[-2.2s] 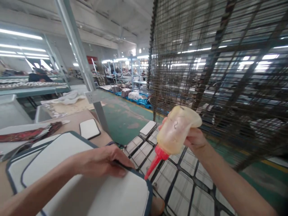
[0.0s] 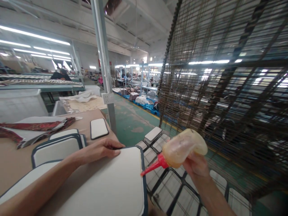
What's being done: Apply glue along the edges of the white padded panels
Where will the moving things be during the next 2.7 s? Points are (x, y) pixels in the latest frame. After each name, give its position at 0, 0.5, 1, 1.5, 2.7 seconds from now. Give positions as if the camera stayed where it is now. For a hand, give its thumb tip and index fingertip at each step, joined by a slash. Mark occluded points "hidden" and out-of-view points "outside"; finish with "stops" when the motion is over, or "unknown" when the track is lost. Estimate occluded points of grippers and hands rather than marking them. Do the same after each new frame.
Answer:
white padded panel with dark trim: (90, 192) (96, 190) (96, 186) (102, 176) (106, 176)
glue squeeze bottle with red nozzle: (181, 149) (183, 153) (183, 153) (182, 152) (164, 147)
left hand: (123, 153)/(129, 157) (125, 151)/(129, 154) (121, 149)/(126, 149) (119, 144)/(122, 142) (109, 144)/(112, 142)
right hand: (188, 150)/(187, 144) (189, 155)/(186, 144) (188, 155)/(188, 146) (189, 153)/(188, 144) (168, 147)/(172, 139)

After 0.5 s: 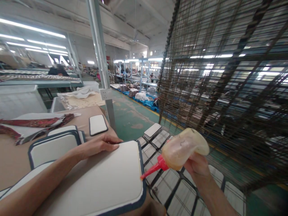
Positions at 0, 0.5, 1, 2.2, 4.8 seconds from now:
white padded panel with dark trim: (92, 186) (93, 183) (99, 172) (104, 172) (106, 158)
glue squeeze bottle with red nozzle: (182, 150) (182, 150) (181, 148) (162, 144) (164, 167)
left hand: (122, 148)/(127, 150) (119, 145)/(125, 145) (116, 140)/(120, 138) (107, 141)/(110, 139) (95, 127)/(98, 126)
right hand: (188, 152)/(185, 140) (187, 152)/(187, 143) (188, 150)/(187, 141) (167, 144)/(171, 136) (170, 168)/(173, 152)

